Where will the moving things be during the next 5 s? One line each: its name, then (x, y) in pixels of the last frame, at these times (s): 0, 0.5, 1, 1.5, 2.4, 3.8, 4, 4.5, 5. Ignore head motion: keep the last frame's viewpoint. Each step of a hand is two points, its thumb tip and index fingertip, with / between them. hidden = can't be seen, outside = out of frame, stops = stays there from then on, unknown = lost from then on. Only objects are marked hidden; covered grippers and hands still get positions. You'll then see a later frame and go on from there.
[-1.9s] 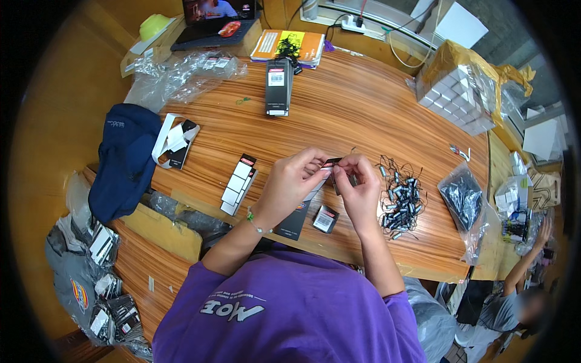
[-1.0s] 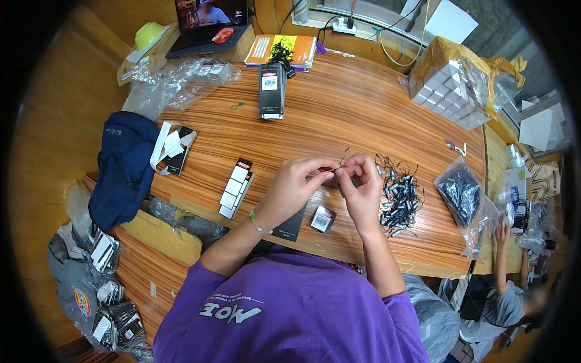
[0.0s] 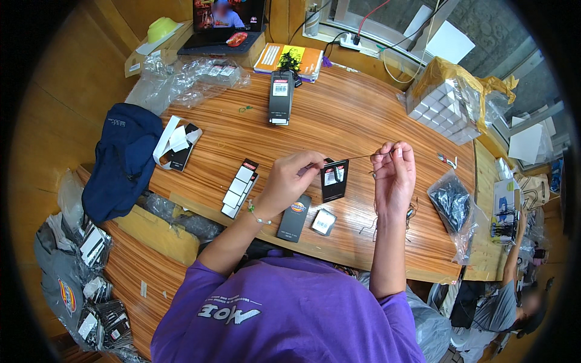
black hang tag set with barcode label: (334, 180) (340, 188) (350, 172) (349, 179) (326, 186) (315, 194) (324, 185) (333, 174) (315, 153)
black string with seal fastener: (356, 158) (353, 165) (347, 179) (340, 174) (340, 171) (339, 177) (338, 170) (342, 142) (341, 111)
left hand: (319, 168)/(323, 162) (336, 179)/(335, 168) (341, 184)/(341, 171) (344, 183)/(344, 173) (336, 167)/(337, 164) (339, 172)/(341, 174) (340, 164)/(340, 163) (332, 169)/(328, 146) (320, 141)/(325, 129)
right hand: (401, 148)/(398, 146) (398, 150)/(395, 147) (398, 153)/(393, 149) (392, 155)/(389, 150) (344, 173)/(352, 164) (339, 179)/(345, 176) (343, 167)/(339, 169) (351, 148)/(338, 156) (352, 89)/(344, 90)

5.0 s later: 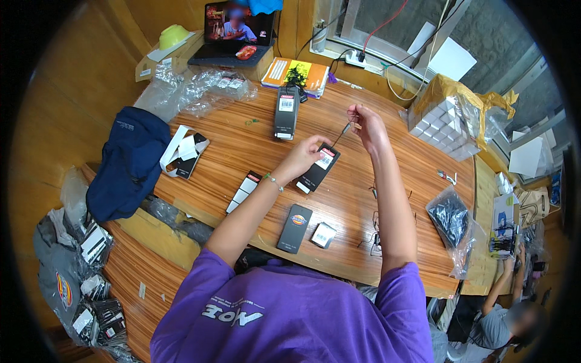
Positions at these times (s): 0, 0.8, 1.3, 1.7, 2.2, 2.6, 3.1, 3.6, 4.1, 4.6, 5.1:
black hang tag set with barcode label: (294, 229) (294, 229) (294, 229) (294, 229) (294, 229) (294, 229) (297, 226) (306, 226) (309, 219) (311, 219) (361, 222)
black string with seal fastener: (346, 128) (332, 139) stops
black string with seal fastener: hidden hidden hidden hidden hidden hidden hidden hidden (394, 196) (414, 207) (375, 201)
left hand: (324, 156)/(330, 145) (295, 199)/(292, 171) (231, 198)/(233, 184) (246, 179)/(245, 170) (256, 182)/(255, 172) (267, 189)/(265, 172) (299, 219)/(302, 198) (303, 217)/(307, 205) (302, 211)/(306, 200) (306, 211)/(309, 203) (367, 219)/(373, 211)
right hand: (358, 106)/(349, 107) (343, 106)/(340, 111) (377, 163)/(381, 150) (377, 197)/(388, 178) (326, 236)/(332, 220) (328, 231)/(333, 220) (326, 227)/(329, 219) (308, 224)/(318, 203) (396, 197)/(400, 197) (419, 197)/(420, 192) (378, 206)/(379, 202)

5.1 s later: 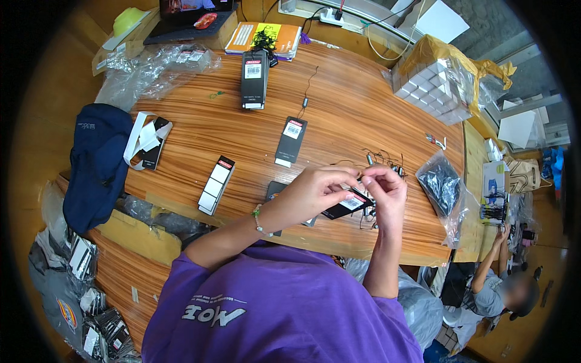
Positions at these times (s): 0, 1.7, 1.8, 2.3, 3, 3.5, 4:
black hang tag set with barcode label: (348, 203) (334, 172) (333, 173) (334, 171) (325, 179) (335, 179) (328, 184)
black string with seal fastener: (360, 173) (371, 164) (370, 164) (369, 160) (360, 163) (369, 161) (354, 175)
left hand: (353, 196)/(359, 186) (326, 172)/(330, 164) (326, 174)/(330, 167) (328, 174)/(331, 165) (327, 175)/(331, 164) (332, 182)/(337, 173) (313, 177)/(318, 157)
right hand: (364, 178)/(365, 174) (341, 179)/(343, 179) (341, 180)/(343, 180) (340, 174)/(342, 174) (341, 169)/(345, 167) (348, 171)/(345, 171) (403, 155)/(398, 152)

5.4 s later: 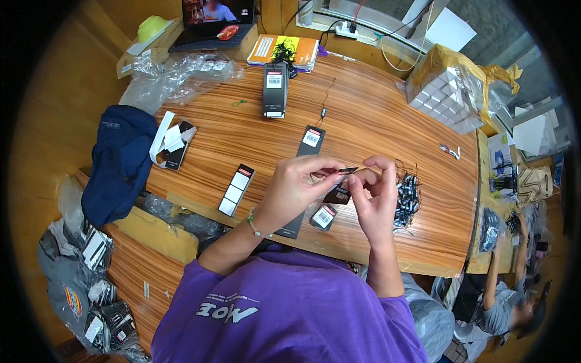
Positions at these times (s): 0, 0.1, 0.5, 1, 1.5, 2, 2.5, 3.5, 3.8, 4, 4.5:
black hang tag set with barcode label: (340, 184) (340, 185) (336, 187) (334, 178) (338, 175) (342, 172) (327, 165) (327, 166) (321, 173) (324, 168) (334, 164)
black string with seal fastener: (360, 169) (359, 169) (355, 166) (345, 183) (356, 157) (353, 153) (336, 153) (334, 158) (336, 161) (337, 163) (357, 133)
left hand: (337, 175)/(338, 163) (337, 177)/(339, 165) (337, 176)/(341, 164) (338, 169)/(345, 161) (334, 168)/(340, 164) (341, 170)/(338, 155) (331, 152)/(333, 146) (332, 152)/(331, 152) (333, 154)/(332, 155) (335, 156)/(335, 157) (336, 161)/(331, 137)
right hand: (351, 177)/(363, 163) (350, 178)/(364, 163) (351, 175)/(362, 158) (351, 163)/(358, 145) (378, 143)/(373, 142) (403, 144)/(398, 141) (378, 149)/(378, 138) (342, 162)/(352, 149) (339, 165)/(348, 157) (340, 167)/(346, 161) (361, 141)/(346, 151)

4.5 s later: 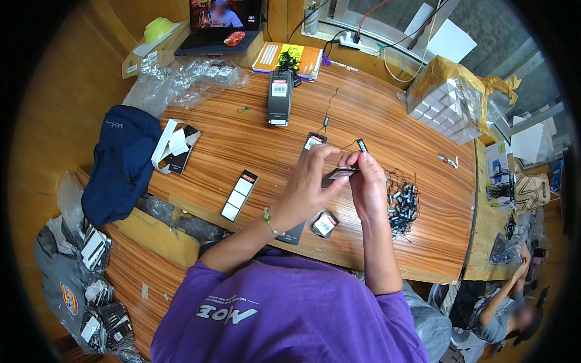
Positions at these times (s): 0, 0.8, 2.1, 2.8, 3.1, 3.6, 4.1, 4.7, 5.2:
black hang tag set with barcode label: (338, 175) (344, 155) (340, 158) (337, 148) (335, 153) (340, 154) stops
black hang tag set with barcode label: (291, 233) (291, 233) (291, 233) (291, 233) (291, 233) (291, 233) (294, 219) (303, 214) (333, 202)
black string with seal fastener: (361, 146) (362, 124) (352, 126) (345, 121) (343, 124) stops
left hand: (340, 173)/(336, 149) (338, 151)/(346, 140) (339, 155)/(339, 144) (308, 167)/(313, 151) (307, 171)/(315, 153) (299, 206)/(302, 182) (295, 211)/(295, 189) (304, 204)/(306, 192) (330, 195)/(335, 190)
right hand: (364, 153)/(350, 163) (389, 86)/(386, 90) (366, 86)/(358, 90) (343, 137)/(345, 126) (334, 167)/(334, 150) (337, 205)/(341, 194) (334, 222)/(336, 213) (382, 179)/(385, 176) (401, 173)/(401, 167)

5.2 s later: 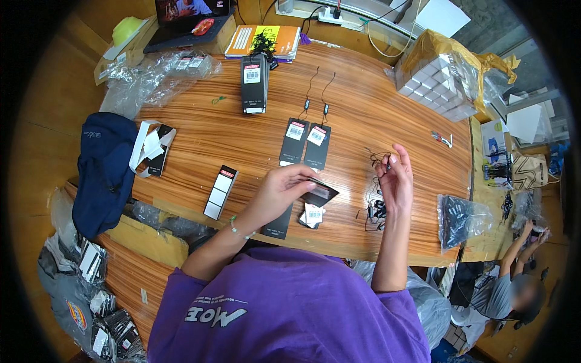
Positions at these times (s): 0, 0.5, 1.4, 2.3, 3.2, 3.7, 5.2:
black hang tag set with barcode label: (319, 192) (342, 194) (333, 165) (337, 163) (344, 173) (348, 175) hidden
black string with seal fastener: (381, 161) (353, 169) (361, 172) (359, 171) (362, 172) (369, 173) (391, 178)
left hand: (314, 187)/(318, 180) (343, 185)/(348, 179) (331, 158)/(330, 149) (336, 165)/(338, 158) (344, 177)/(346, 170) (347, 176)/(350, 168) (223, 182)/(223, 163)
right hand: (391, 158)/(391, 150) (376, 160)/(379, 152) (348, 171)/(350, 171) (346, 170)/(348, 173) (353, 172)/(359, 166) (357, 171)/(364, 161) (406, 179)/(407, 170)

